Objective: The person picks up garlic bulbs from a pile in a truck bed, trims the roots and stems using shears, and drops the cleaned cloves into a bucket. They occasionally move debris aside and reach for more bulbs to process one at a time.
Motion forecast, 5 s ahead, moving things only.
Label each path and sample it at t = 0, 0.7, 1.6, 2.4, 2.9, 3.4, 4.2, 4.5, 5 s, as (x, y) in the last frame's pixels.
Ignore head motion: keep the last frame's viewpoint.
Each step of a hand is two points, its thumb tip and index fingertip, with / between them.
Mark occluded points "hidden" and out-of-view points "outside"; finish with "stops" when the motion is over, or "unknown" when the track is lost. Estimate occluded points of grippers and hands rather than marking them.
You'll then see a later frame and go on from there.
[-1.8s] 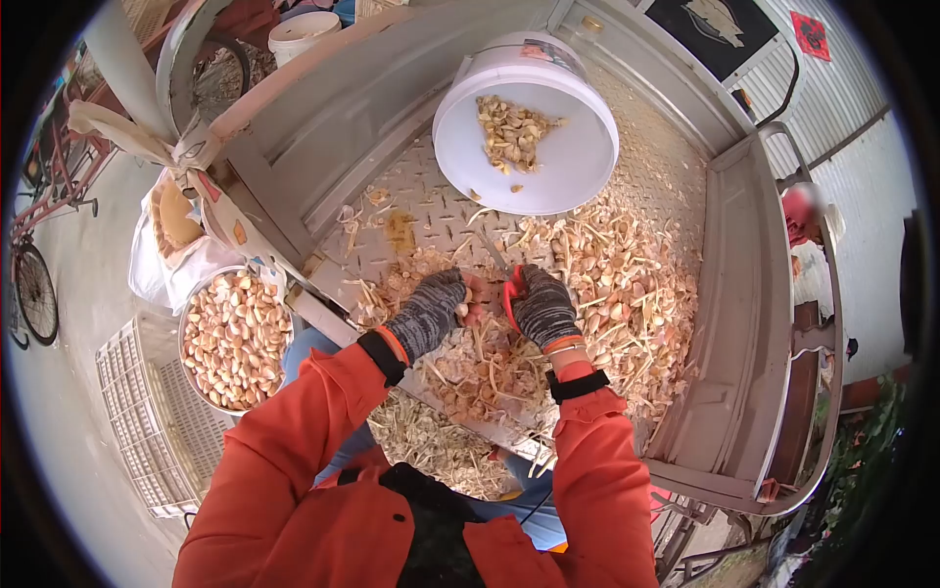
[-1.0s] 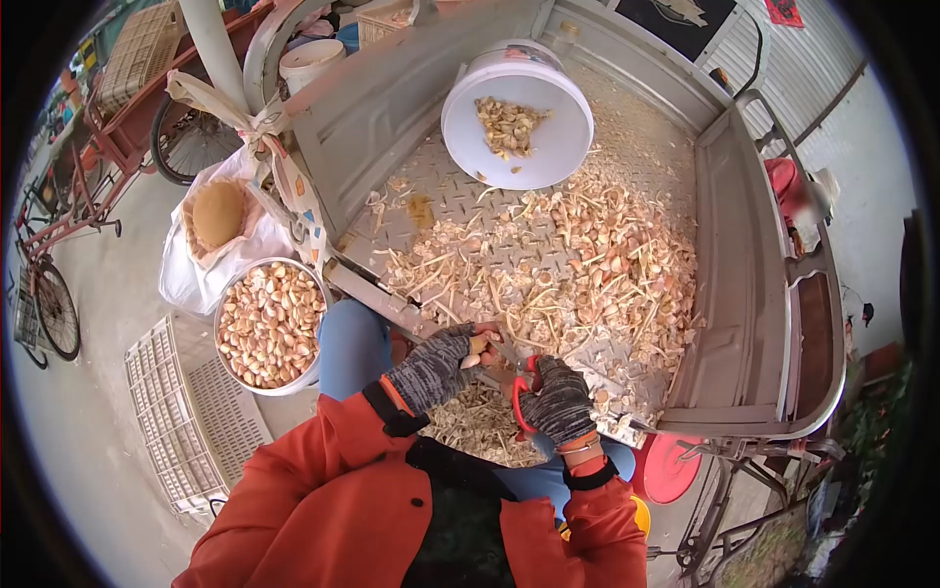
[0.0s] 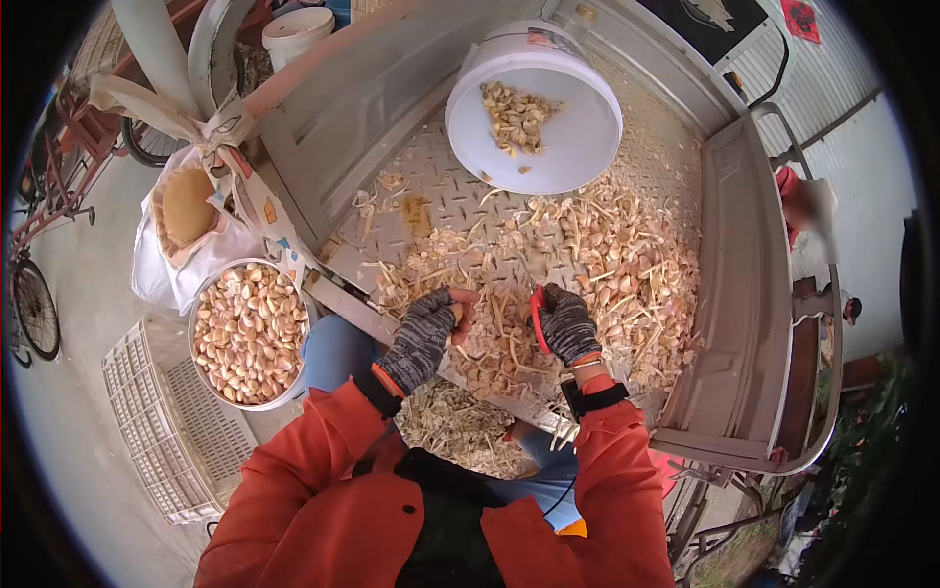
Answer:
red-handled shears: (535, 298) (522, 199) (504, 277) (597, 348) (564, 409) (589, 424) (684, 344) (679, 340) (625, 391)
handful of garlic cloves: (457, 316) (460, 242) (457, 285) (228, 299) hidden hidden hidden hidden hidden
left hand: (463, 307)/(475, 302) (459, 241)/(465, 241) (465, 281)/(474, 274) (234, 316)/(237, 307) (398, 322)/(408, 283) (529, 395)/(552, 368) (620, 249)/(624, 228) (615, 305)/(615, 271) (560, 394)/(577, 368)
right hand: (541, 303)/(545, 294) (532, 207)/(537, 193) (503, 286)/(513, 271) (599, 363)/(613, 353) (561, 428)/(577, 413) (590, 443)/(603, 425) (673, 345)/(690, 342) (675, 352)/(691, 344) (617, 403)/(627, 393)

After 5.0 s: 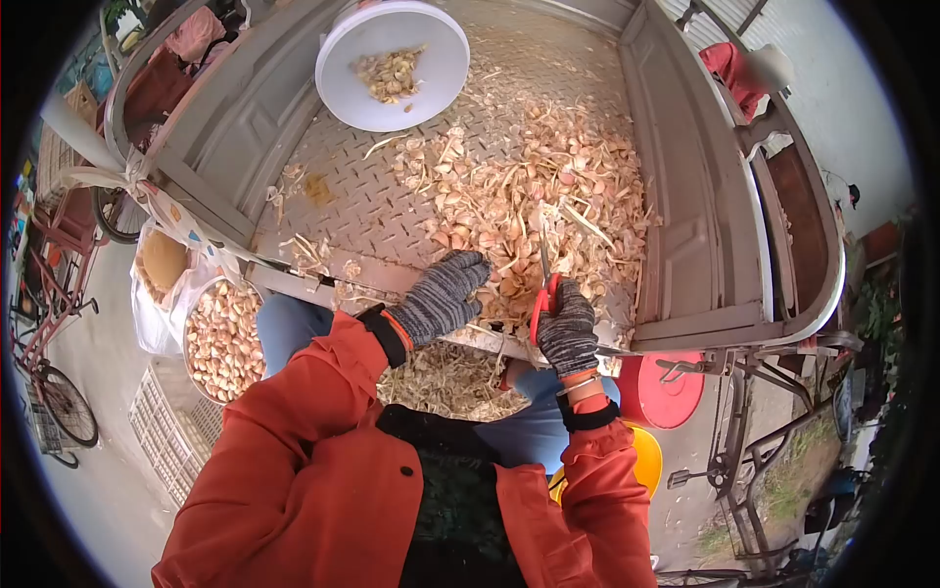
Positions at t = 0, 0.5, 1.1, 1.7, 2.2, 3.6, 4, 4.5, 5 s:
red-handled shears: (546, 281) (518, 343) (557, 359) (507, 279) (500, 341) (486, 256) (525, 244) (545, 292) (544, 347)
handful of garlic cloves: hidden (479, 301) (464, 327) (479, 302) (452, 314) (353, 306) hidden hidden hidden
handful of garlic cloves: hidden hidden hidden hidden hidden hidden hidden (492, 318) (469, 327)
left hand: (476, 302)/(486, 271) (483, 314)/(488, 288) (473, 341)/(477, 327) (481, 302)/(493, 289) (451, 306)/(463, 298) (349, 292)/(360, 291) (233, 335)/(214, 320) (486, 327)/(497, 297) (472, 316)/(487, 310)
right hand: (542, 296)/(551, 283) (511, 365)/(532, 339) (539, 359)/(532, 374) (499, 290)/(507, 276) (499, 357)/(519, 334) (489, 262)/(501, 250) (510, 256)/(521, 248) (519, 304)/(520, 304) (527, 359)/(535, 351)

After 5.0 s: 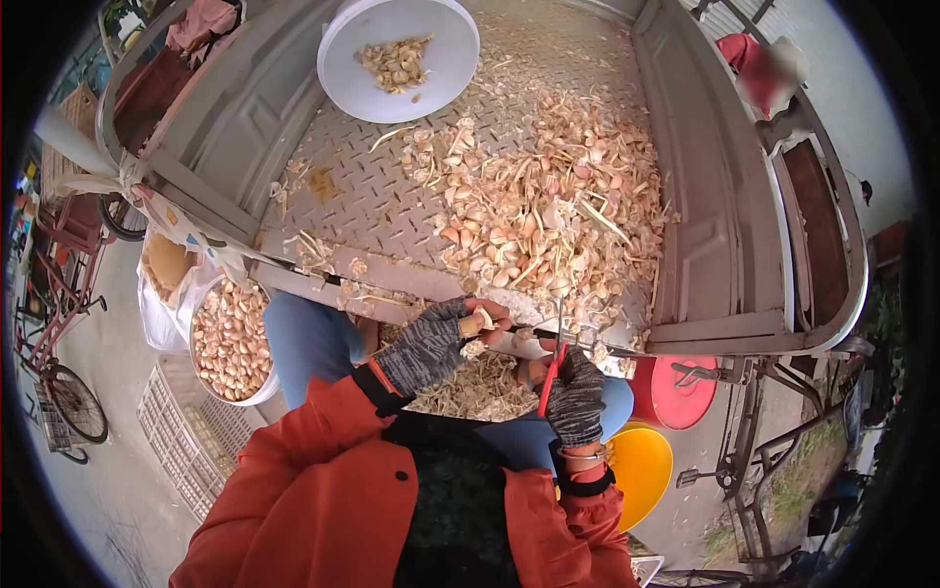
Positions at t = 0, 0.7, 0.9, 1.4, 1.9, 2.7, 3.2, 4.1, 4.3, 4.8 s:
red-handled shears: (557, 353) (499, 261) (492, 312) (483, 356) (543, 300) (518, 352) (509, 362) (540, 287) (545, 266) (525, 308)
handful of garlic cloves: (479, 332) (454, 285) (452, 326) (469, 358) (454, 263) (488, 320) (475, 324) (477, 238) (492, 266) (420, 289)
left hand: (482, 321)/(498, 314) (442, 274)/(450, 274) (462, 313)/(474, 311) (461, 320)/(481, 325) (458, 264)/(466, 255) (488, 326)/(499, 311) (477, 320)/(489, 319) (489, 251)/(491, 237) (493, 263)/(495, 253) (425, 280)/(435, 266)
right hand: (539, 365)/(548, 356) (494, 278)/(499, 265) (491, 319)/(501, 301) (473, 372)/(490, 356) (537, 307)/(531, 301) (507, 364)/(532, 351) (501, 370)/(495, 386) (538, 299)/(547, 285) (507, 279)/(520, 269) (476, 325)/(492, 314)

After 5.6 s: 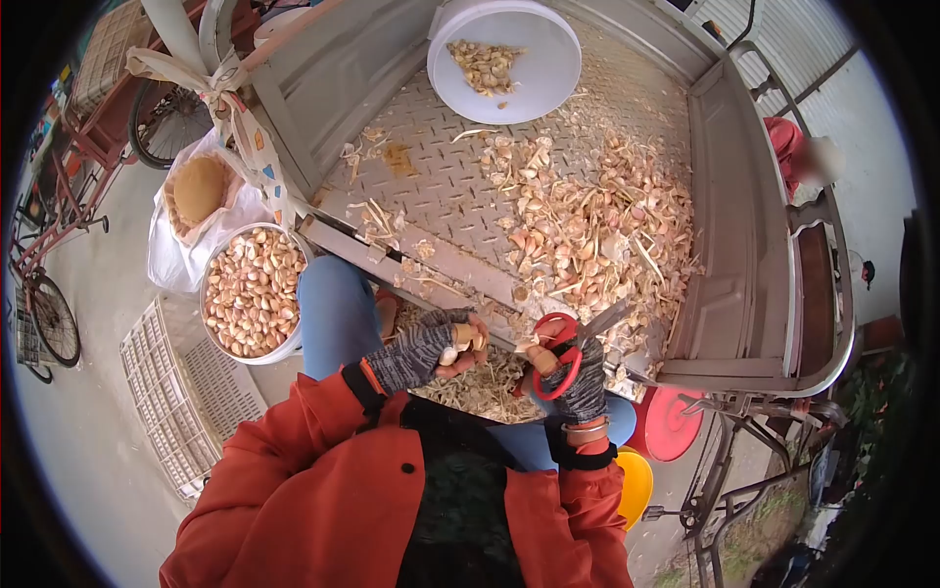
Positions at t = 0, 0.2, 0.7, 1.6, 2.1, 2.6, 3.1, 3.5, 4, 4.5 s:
red-handled shears: (576, 341) (540, 345) (515, 377) (512, 218) (559, 291) (547, 350) (569, 232) (500, 213) (507, 229) (552, 337)
handful of garlic cloves: (457, 347) (479, 362) (476, 356) (269, 246) hidden hidden hidden hidden hidden hidden
handful of garlic cloves: hidden hidden hidden hidden (517, 292) (520, 310) (511, 223) (443, 237) (485, 262) (515, 312)
left hand: (471, 326)/(484, 339) (489, 342)/(499, 350) (478, 340)/(484, 337) (280, 264)/(274, 239) (513, 289)/(525, 282) (518, 310)/(527, 301) (499, 244)/(514, 219) (447, 225)/(457, 235) (487, 252)/(495, 250) (513, 306)/(522, 291)
right hand: (528, 350)/(539, 340) (506, 353)/(512, 340) (510, 389)/(531, 373) (514, 228)/(529, 223) (533, 303)/(547, 295) (542, 362)/(552, 352) (572, 242)/(580, 236) (505, 222)/(506, 207) (512, 253)/(519, 224) (549, 357)/(566, 335)

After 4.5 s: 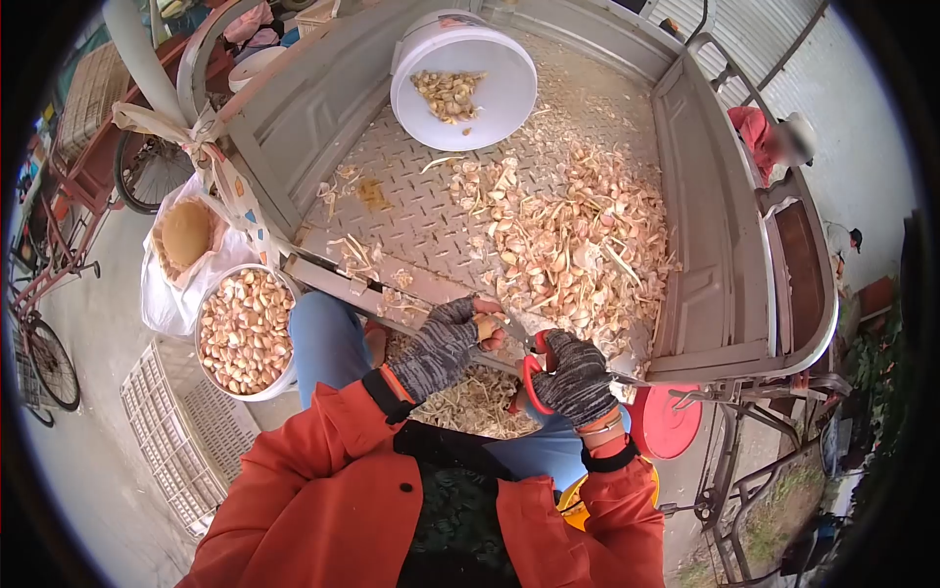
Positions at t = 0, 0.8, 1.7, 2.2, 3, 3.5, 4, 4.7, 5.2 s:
red-handled shears: (529, 348) (555, 319) (536, 331) (523, 319) (500, 300) (529, 243) (488, 232) (658, 456) (646, 377)
handful of garlic cloves: (491, 328) (516, 260) (495, 315) (474, 311) (432, 285) (327, 279) hidden hidden hidden
left hand: (488, 323)/(495, 308) (516, 277)/(516, 253) (497, 299)/(498, 300) (476, 293)/(486, 290) (429, 272)/(438, 270) (327, 273)/(331, 269) (246, 327)/(235, 303) (517, 316)/(528, 309) (584, 328)/(592, 302)
right hand: (528, 368)/(542, 345) (542, 330)/(549, 327) (530, 349)/(547, 317) (522, 338)/(544, 317) (495, 315)/(507, 290) (506, 259)/(511, 251) (491, 236)/(495, 223) (654, 447)/(656, 446) (643, 385)/(649, 377)

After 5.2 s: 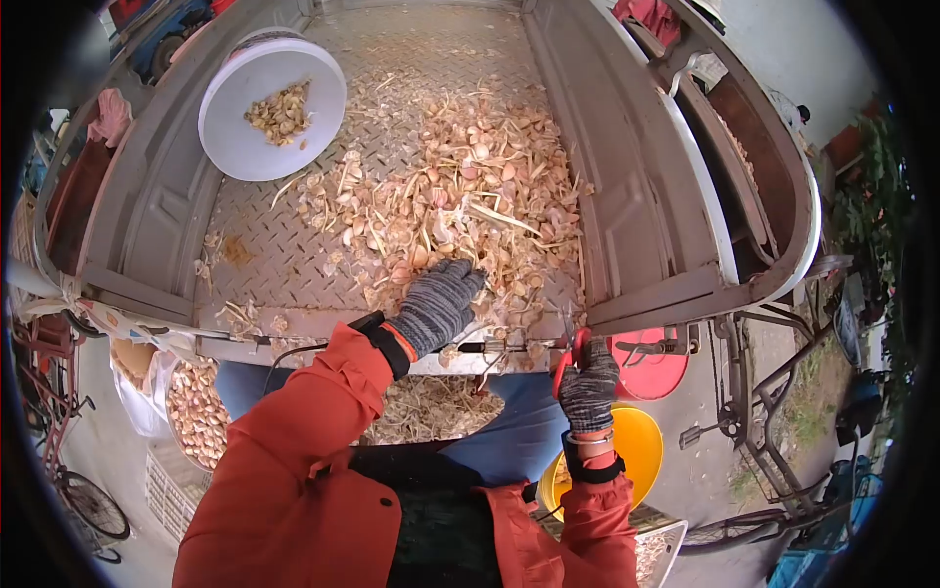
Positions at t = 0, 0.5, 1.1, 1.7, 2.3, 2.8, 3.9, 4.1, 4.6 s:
red-handled shears: (568, 345) (530, 285) (586, 427) (552, 333) (493, 285) (497, 266) (513, 345) (498, 378) (504, 399)
handful of garlic cloves: hidden hidden hidden hidden hidden (438, 276) (453, 324) (453, 356) (456, 375)
left hand: (473, 310)/(475, 276) (484, 291)/(483, 284) (445, 419)/(446, 410) (475, 310)/(475, 273) (475, 295)/(486, 272) (444, 284)/(443, 271) (449, 322)/(464, 310) (456, 368)/(463, 334) (455, 390)/(469, 349)
right hand: (567, 355)/(573, 343) (528, 294)/(534, 272) (555, 439)/(565, 431) (542, 341)/(553, 322) (496, 290)/(507, 272) (488, 277)/(500, 263) (492, 374)/(522, 340) (485, 410)/(518, 375) (504, 416)/(520, 400)

